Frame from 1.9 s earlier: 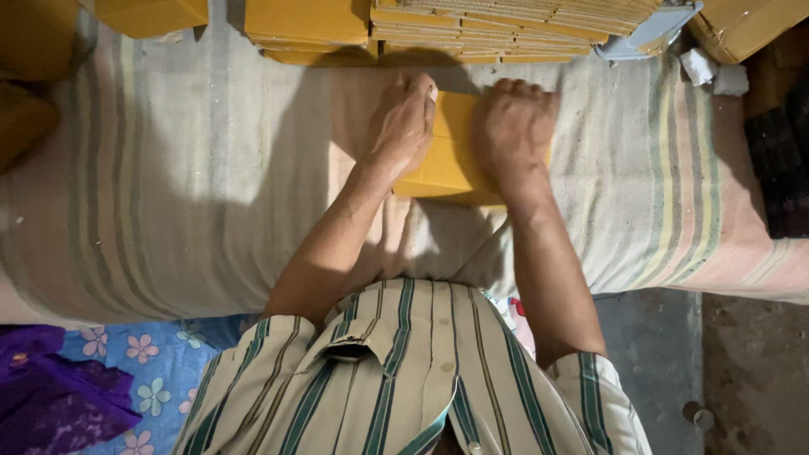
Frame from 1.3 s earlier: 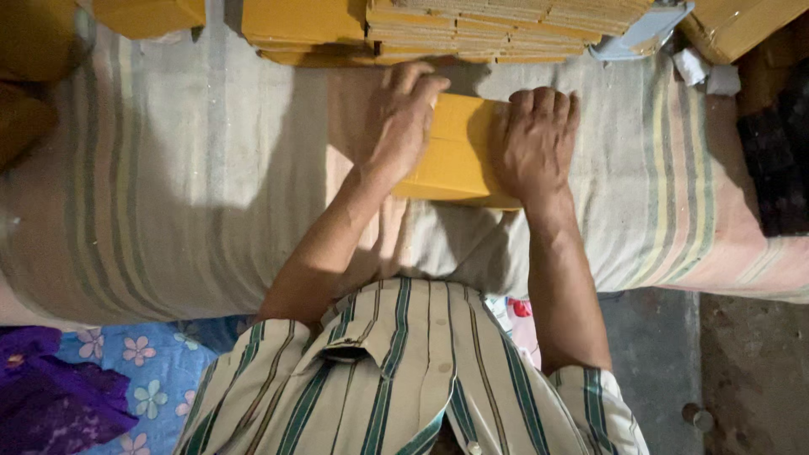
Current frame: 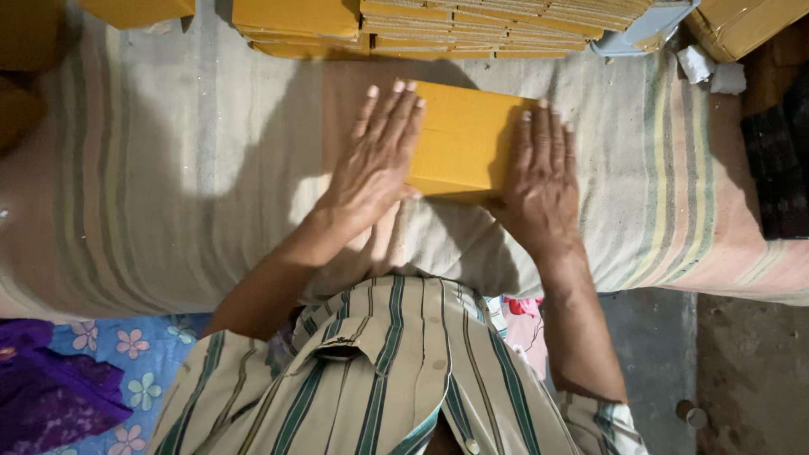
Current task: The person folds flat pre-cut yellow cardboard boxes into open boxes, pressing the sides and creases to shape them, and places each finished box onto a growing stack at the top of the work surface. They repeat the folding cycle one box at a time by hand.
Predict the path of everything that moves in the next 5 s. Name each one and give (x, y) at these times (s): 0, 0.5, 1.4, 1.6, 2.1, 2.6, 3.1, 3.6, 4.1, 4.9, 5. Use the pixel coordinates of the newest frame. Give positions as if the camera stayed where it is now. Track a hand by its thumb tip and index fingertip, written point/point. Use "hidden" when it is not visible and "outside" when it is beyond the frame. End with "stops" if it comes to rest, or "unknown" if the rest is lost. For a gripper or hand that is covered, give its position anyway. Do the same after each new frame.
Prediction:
left hand: (416, 198)/(414, 98) (423, 185)/(435, 115) (435, 151)/(454, 97) (426, 178)/(442, 111) (458, 133)/(449, 83) (456, 123)/(444, 72) (451, 98)/(451, 77) (451, 96)/(454, 83) (458, 86)/(448, 84) (448, 88)/(446, 78) (443, 101)/(458, 81)
right hand: (482, 203)/(527, 117) (468, 199)/(503, 112) (466, 161)/(470, 101) (463, 185)/(486, 111) (482, 132)/(513, 92) (475, 126)/(512, 80) (478, 87)/(494, 87) (474, 94)/(484, 95) (481, 87)/(496, 96) (486, 90)/(495, 95) (474, 103)/(481, 100)

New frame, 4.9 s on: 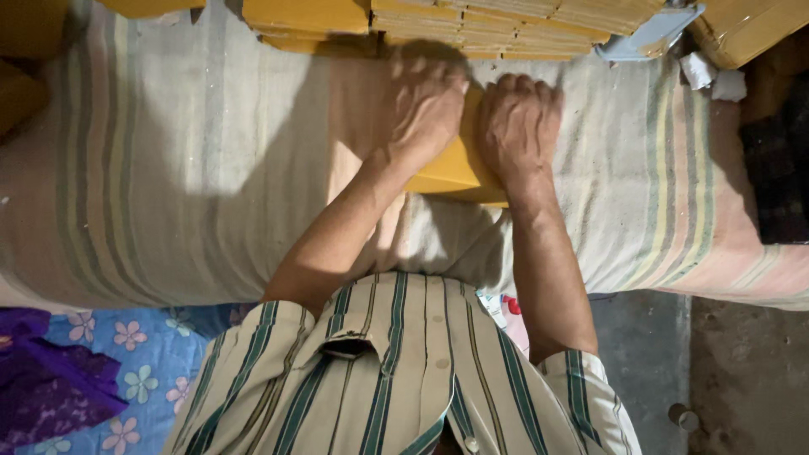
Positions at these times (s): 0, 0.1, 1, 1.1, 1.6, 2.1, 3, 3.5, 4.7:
left hand: (453, 88)/(451, 78) (448, 101)/(462, 82) (441, 84)/(448, 86) (446, 83)/(437, 78) (467, 93)/(462, 89) (456, 104)/(450, 61) (433, 108)/(429, 58) (436, 111)/(431, 68) (433, 133)/(441, 89)
right hand: (491, 91)/(500, 96) (479, 103)/(486, 101) (482, 98)/(495, 105) (499, 87)/(510, 94) (485, 91)/(504, 94) (490, 106)/(519, 68) (507, 118)/(541, 80) (496, 119)/(528, 75) (504, 136)/(531, 90)

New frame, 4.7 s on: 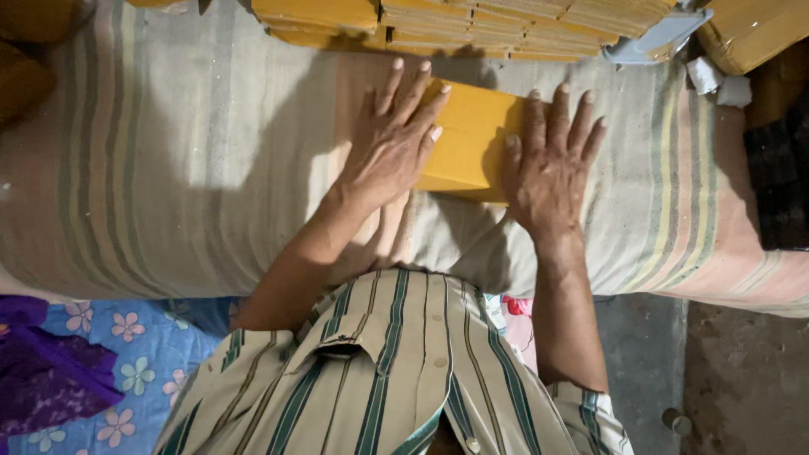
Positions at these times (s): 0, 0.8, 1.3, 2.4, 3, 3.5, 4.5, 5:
left hand: (438, 131)/(447, 88) (422, 152)/(446, 102) (403, 147)/(434, 100) (475, 84)/(450, 56) (467, 82)/(457, 73) (470, 89)/(449, 79) (427, 72)/(421, 67) (427, 73)/(420, 79)
right hand: (509, 136)/(538, 91) (460, 184)/(499, 112) (468, 198)/(520, 120) (514, 141)/(556, 105) (478, 90)/(500, 89) (498, 104)/(529, 80) (458, 103)/(480, 59) (435, 99)/(455, 57)

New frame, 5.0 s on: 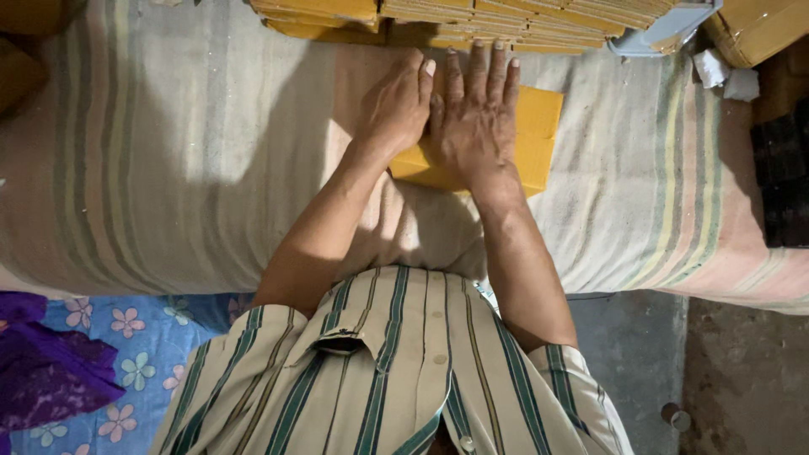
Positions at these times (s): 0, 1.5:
left hand: (428, 65)/(421, 72) (478, 87)/(471, 55)
right hand: (436, 92)/(457, 48) (494, 87)/(511, 69)

